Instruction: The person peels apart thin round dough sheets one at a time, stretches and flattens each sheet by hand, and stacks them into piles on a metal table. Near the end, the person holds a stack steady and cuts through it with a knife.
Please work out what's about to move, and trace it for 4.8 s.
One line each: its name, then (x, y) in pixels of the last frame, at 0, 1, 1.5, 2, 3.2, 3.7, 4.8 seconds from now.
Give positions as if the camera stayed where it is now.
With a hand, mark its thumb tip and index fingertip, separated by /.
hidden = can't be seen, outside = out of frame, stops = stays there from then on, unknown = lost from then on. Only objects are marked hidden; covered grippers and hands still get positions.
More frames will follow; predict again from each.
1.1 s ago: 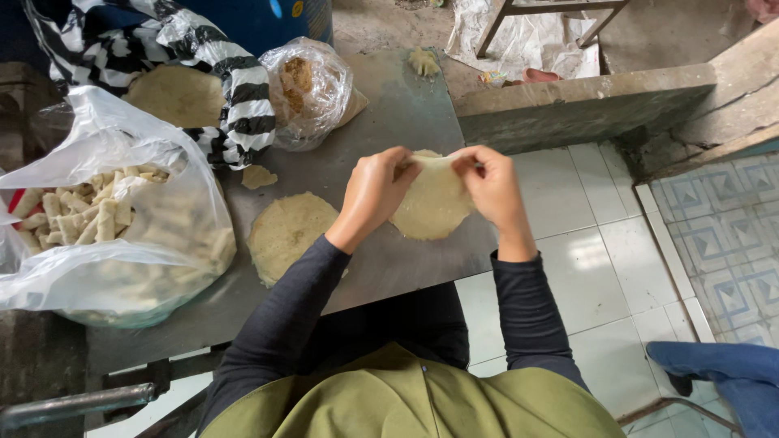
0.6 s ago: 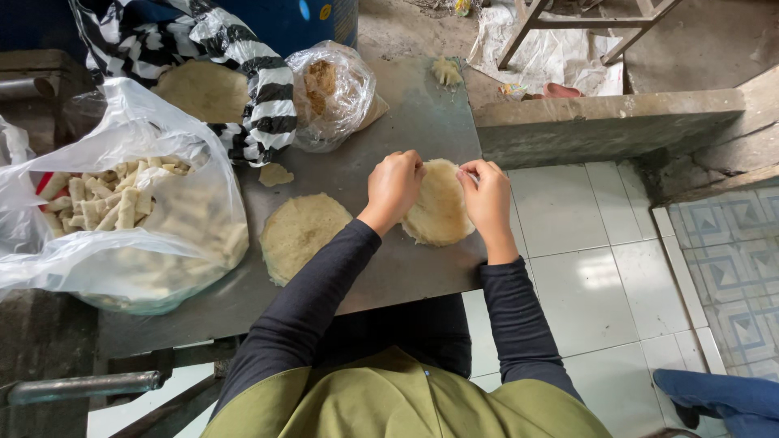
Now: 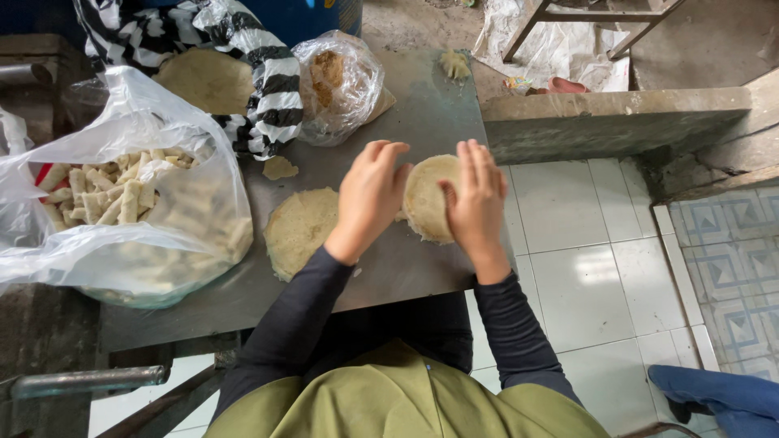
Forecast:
knife with dark handle: (17, 75) outside outside (506, 181) (449, 209) stops
left hand: (407, 167)/(404, 149) (254, 321)/(243, 314) (259, 317)/(248, 312) (483, 196)/(515, 159) (405, 213)/(472, 200) stops
right hand: (441, 181)/(463, 150) outside outside (512, 206)/(511, 195) (449, 246)/(455, 209) (448, 237)/(455, 203) (450, 245)/(453, 215)

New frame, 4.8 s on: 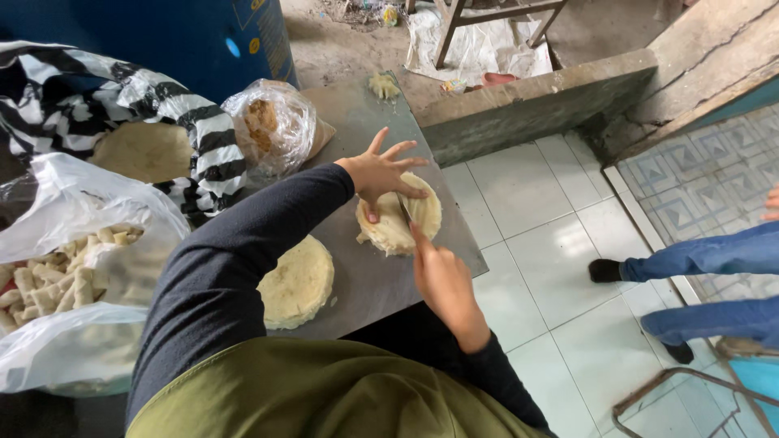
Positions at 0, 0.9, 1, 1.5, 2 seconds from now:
knife with dark handle: (408, 218) (405, 213) (406, 219) (405, 214) (414, 235)
right hand: (416, 251)/(412, 223) (412, 252)/(412, 221) (416, 261)/(415, 230) (413, 251)/(413, 221) (425, 289)/(427, 256)

